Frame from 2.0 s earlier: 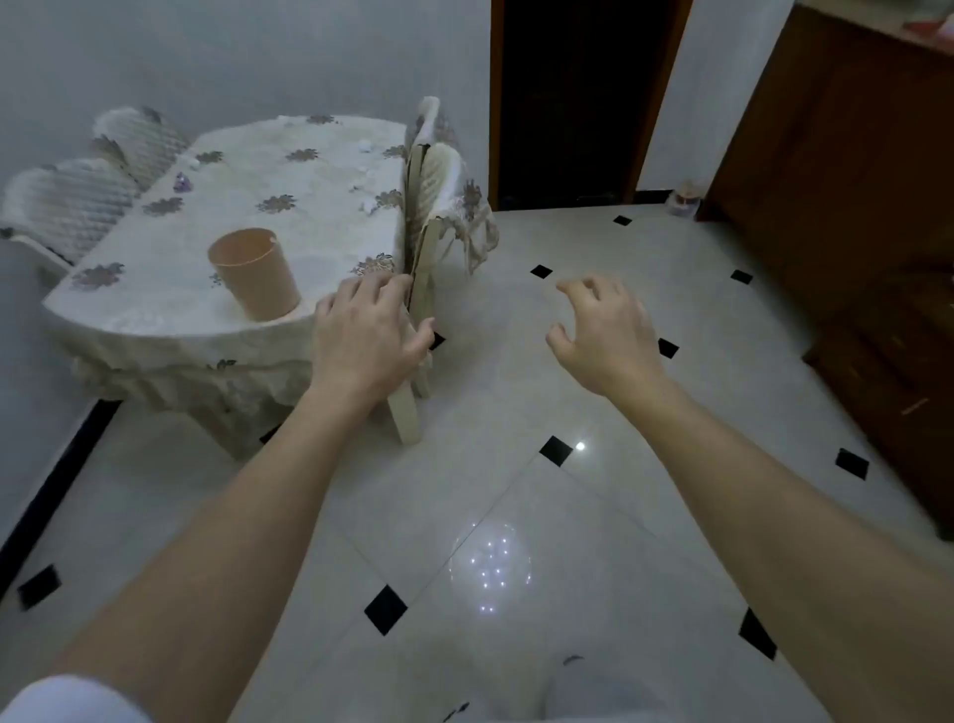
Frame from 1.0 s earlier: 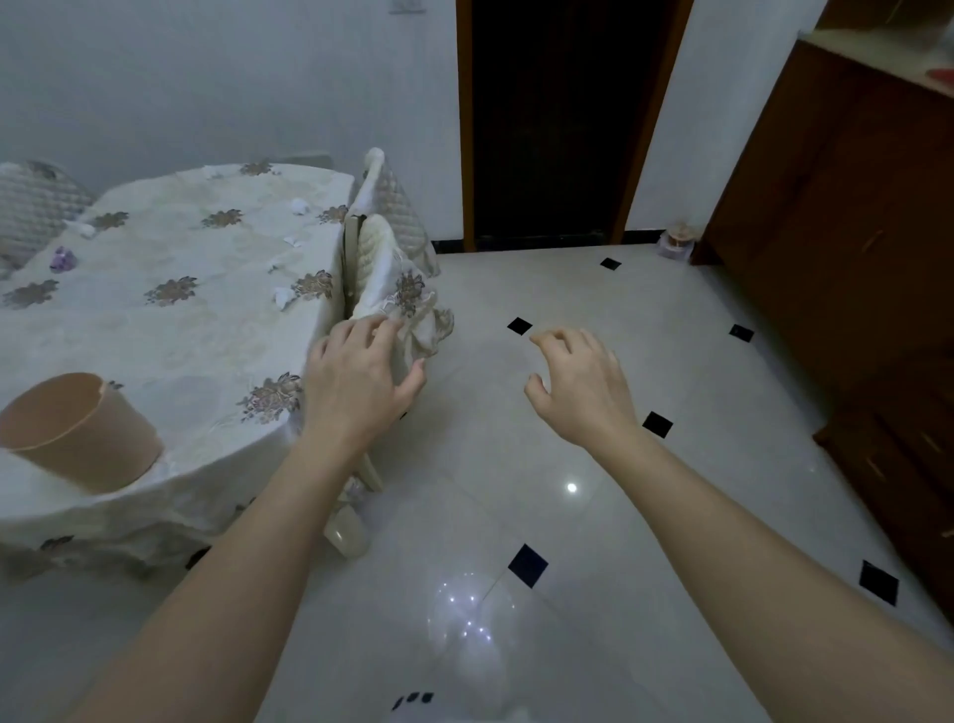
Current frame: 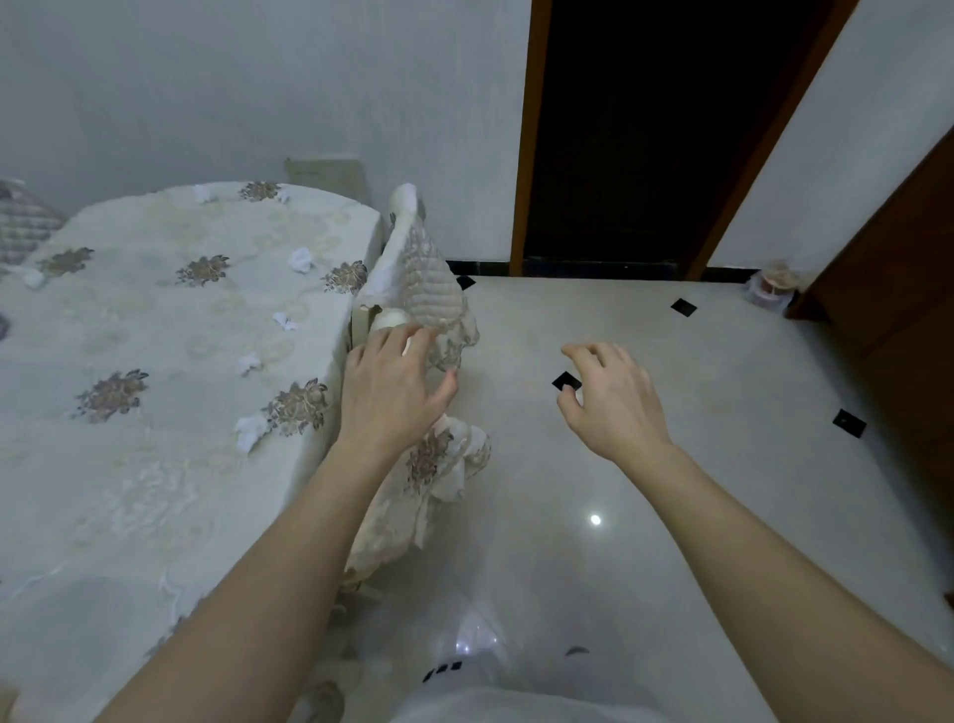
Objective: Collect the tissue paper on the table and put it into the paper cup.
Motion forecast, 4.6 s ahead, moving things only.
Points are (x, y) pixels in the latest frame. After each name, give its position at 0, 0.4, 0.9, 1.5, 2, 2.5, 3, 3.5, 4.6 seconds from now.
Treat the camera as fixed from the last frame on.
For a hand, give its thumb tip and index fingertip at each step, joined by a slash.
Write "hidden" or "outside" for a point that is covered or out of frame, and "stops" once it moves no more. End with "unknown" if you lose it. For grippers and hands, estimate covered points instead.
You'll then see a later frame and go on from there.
crumpled white tissue: (249, 432) (249, 432) (249, 432) (249, 432) (249, 432) (248, 426) (243, 422) (213, 362) (266, 475)
small crumpled white tissue: (249, 364) (249, 364) (249, 364) (249, 364) (249, 364) (249, 364) (243, 368) (227, 316) (227, 377)
left hand: (447, 372)/(425, 342) (444, 283)/(423, 266) (417, 226)/(389, 224) (283, 337)/(252, 339) (256, 420)/(225, 432) (270, 420)/(231, 433) (255, 418)/(243, 429) (219, 353)/(223, 359) (279, 457)/(289, 464)
right hand: (572, 389)/(572, 356) (537, 289)/(534, 263) (491, 218)/(481, 202) (332, 250)/(309, 239) (278, 318)/(254, 313) (261, 352)/(230, 347) (246, 365)/(237, 368) (230, 319)/(230, 322) (230, 379)/(222, 387)

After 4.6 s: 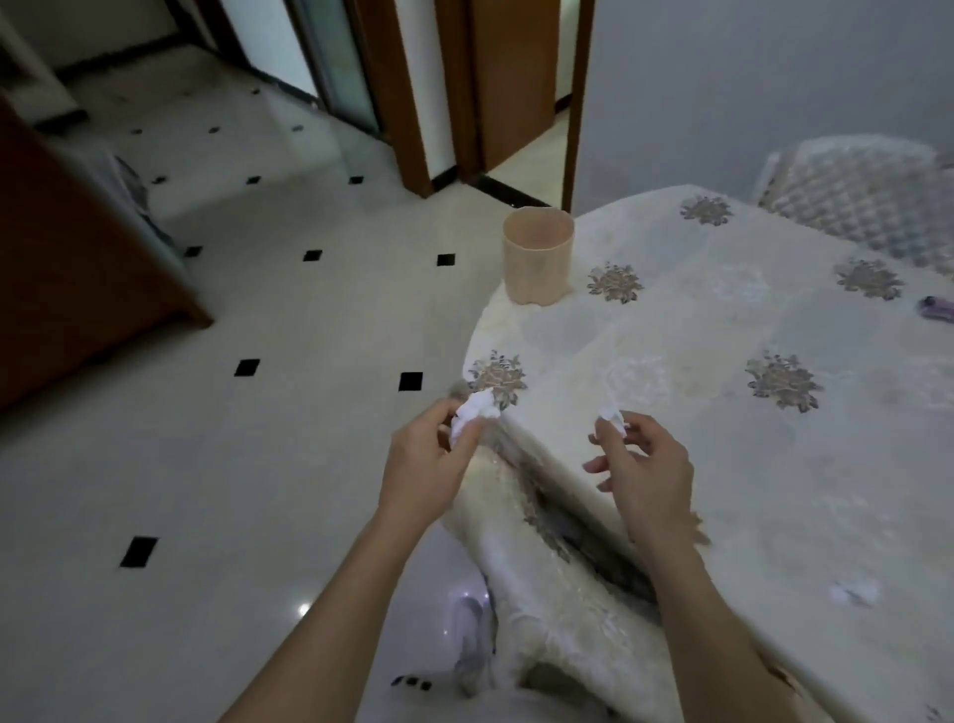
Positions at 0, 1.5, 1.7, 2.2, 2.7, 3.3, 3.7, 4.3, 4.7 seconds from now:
crumpled white tissue: (474, 410) (258, 247) (299, 203) (396, 140) (505, 140) (541, 185) hidden hidden hidden
small crumpled white tissue: (613, 422) (323, 236) (357, 188) (443, 134) (534, 160) (544, 200) hidden hidden hidden
left hand: (478, 422)/(473, 430) (254, 247)/(255, 254) (297, 203)/(296, 210) (392, 139)/(390, 145) (500, 139)/(491, 143) (528, 178)/(536, 180) (517, 187)/(550, 185) (536, 159)/(566, 155) (523, 181)/(562, 183)
right hand: (604, 421)/(607, 416) (317, 237)/(318, 244) (351, 182)/(353, 197) (438, 133)/(438, 139) (525, 153)/(524, 162) (533, 193)/(545, 196) (525, 216)/(548, 213) (542, 182)/(570, 176) (516, 217)/(543, 219)

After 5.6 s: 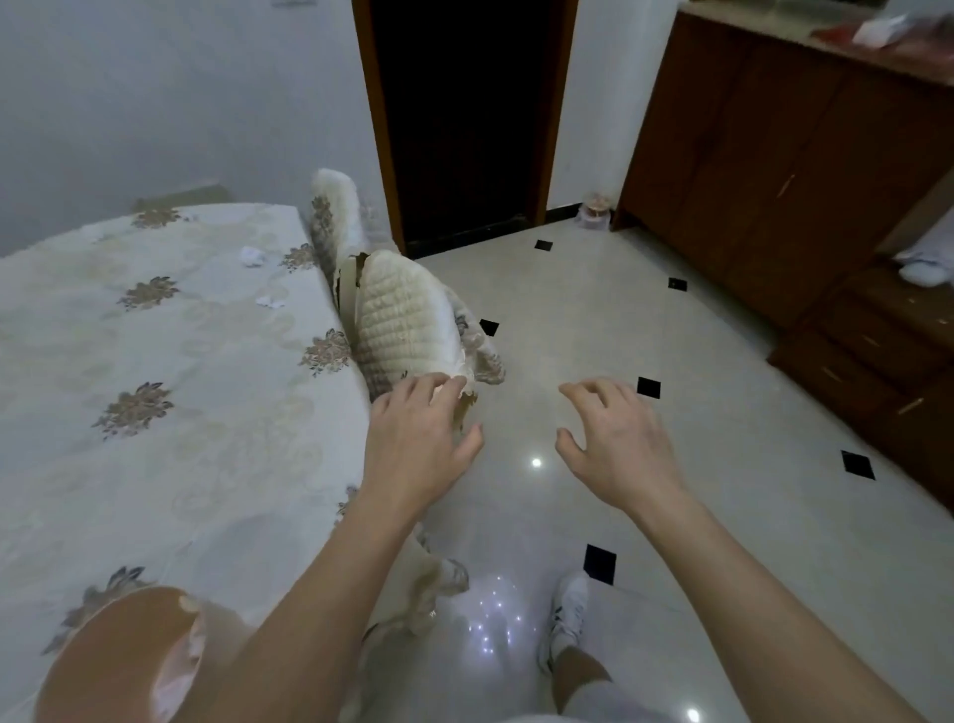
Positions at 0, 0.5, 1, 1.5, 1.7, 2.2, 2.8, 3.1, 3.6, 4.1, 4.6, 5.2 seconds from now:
small white tissue scrap: (270, 301) (270, 301) (270, 301) (270, 301) (270, 301) (270, 301) (270, 301) (270, 301) (270, 301) (270, 301) (262, 302) (245, 265)
large crumpled white tissue: (252, 256) (252, 256) (252, 256) (252, 256) (252, 256) (252, 256) (252, 256) (252, 256) (252, 256) (252, 256) (253, 261) (237, 231)
left hand: (472, 426)/(456, 391) (563, 283)/(544, 266) (548, 226)/(528, 216) (491, 162)/(475, 157) (468, 151)/(453, 146) (415, 129)/(398, 130) (349, 123)/(330, 133) (332, 153)/(315, 168) (283, 223)/(271, 239) (275, 285)/(261, 297) (268, 295)/(261, 303) (246, 260)/(247, 263)
right hand: (566, 436)/(570, 397) (618, 296)/(617, 273) (599, 238)/(596, 225) (532, 165)/(529, 155) (507, 152)/(502, 144) (447, 132)/(440, 126) (362, 122)/(349, 119) (334, 145)/(318, 141) (274, 196)/(259, 198) (253, 243)/(226, 245) (261, 259)/(248, 261) (243, 230)/(249, 232)

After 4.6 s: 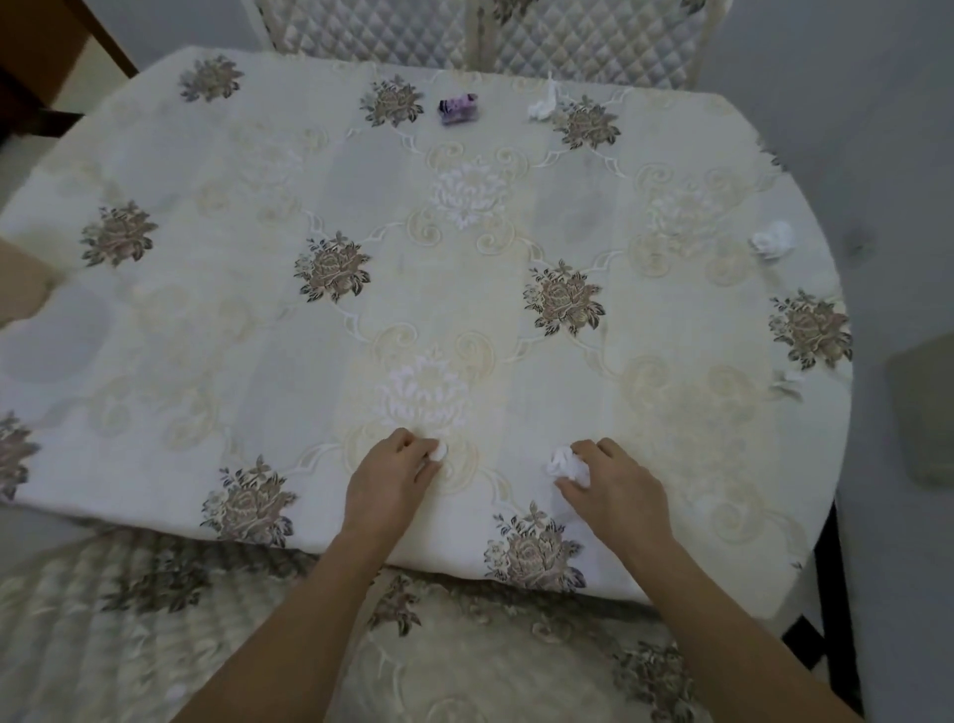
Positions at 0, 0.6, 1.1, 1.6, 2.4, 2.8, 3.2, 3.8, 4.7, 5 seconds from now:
small white tissue scrap: (437, 450) (454, 443) (526, 446) (348, 541) outside outside outside outside outside outside
large crumpled white tissue: (568, 467) (602, 458) (675, 450) (540, 486) outside outside outside outside outside outside
left hand: (435, 464)/(433, 447) (458, 450)/(457, 449) (535, 457)/(534, 464) (355, 560)/(357, 570) outside outside outside outside outside outside
right hand: (562, 482)/(571, 457) (591, 472)/(598, 482) (659, 472)/(676, 505) (527, 510)/(557, 550) outside outside outside outside outside outside

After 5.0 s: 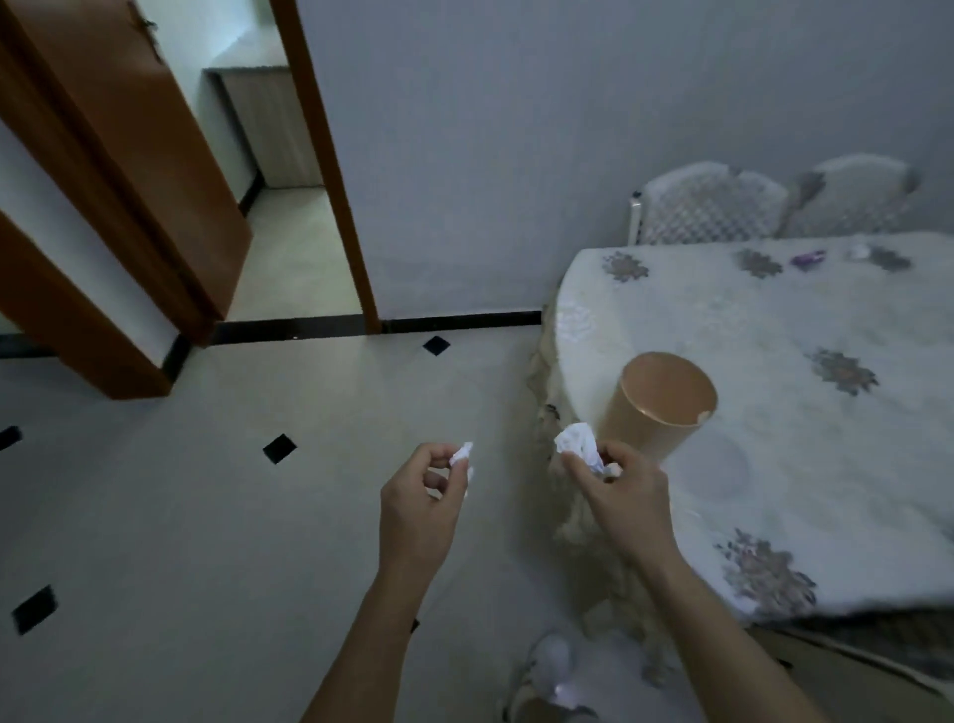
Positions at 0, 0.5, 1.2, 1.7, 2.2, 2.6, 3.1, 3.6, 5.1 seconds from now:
small white tissue scrap: (462, 452) (621, 350) (669, 344) hidden hidden hidden hidden hidden hidden
large crumpled white tissue: (581, 446) (719, 366) (702, 355) hidden hidden hidden hidden hidden hidden
left hand: (462, 458)/(467, 459) (621, 358)/(621, 358) (679, 349)/(676, 335) (675, 345)/(675, 324) (767, 306)/(770, 281) (908, 405)/(934, 382) outside outside outside
right hand: (569, 453)/(582, 474) (707, 373)/(712, 384) (695, 359)/(714, 357) (710, 370)/(726, 352) (812, 335)/(840, 316) outside outside outside outside

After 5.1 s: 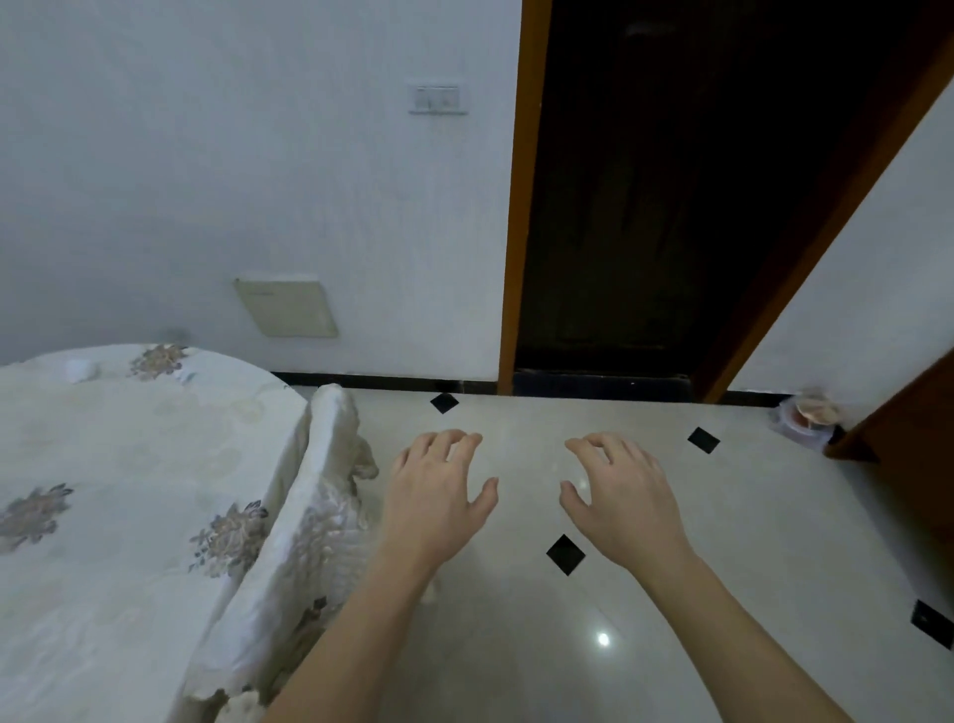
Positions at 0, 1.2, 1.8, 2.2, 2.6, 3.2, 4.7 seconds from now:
left hand: (491, 481)/(473, 444) (399, 275)/(377, 273) (263, 239)/(244, 243) (209, 239)/(190, 243) (132, 244)/(110, 247) (98, 298)/(82, 316) (173, 369)/(173, 369)
right hand: (570, 490)/(575, 453) (438, 269)/(428, 259) (310, 229)/(303, 225) (251, 231)/(239, 226) (166, 230)/(152, 232) (93, 285)/(69, 292) (90, 365)/(76, 376)

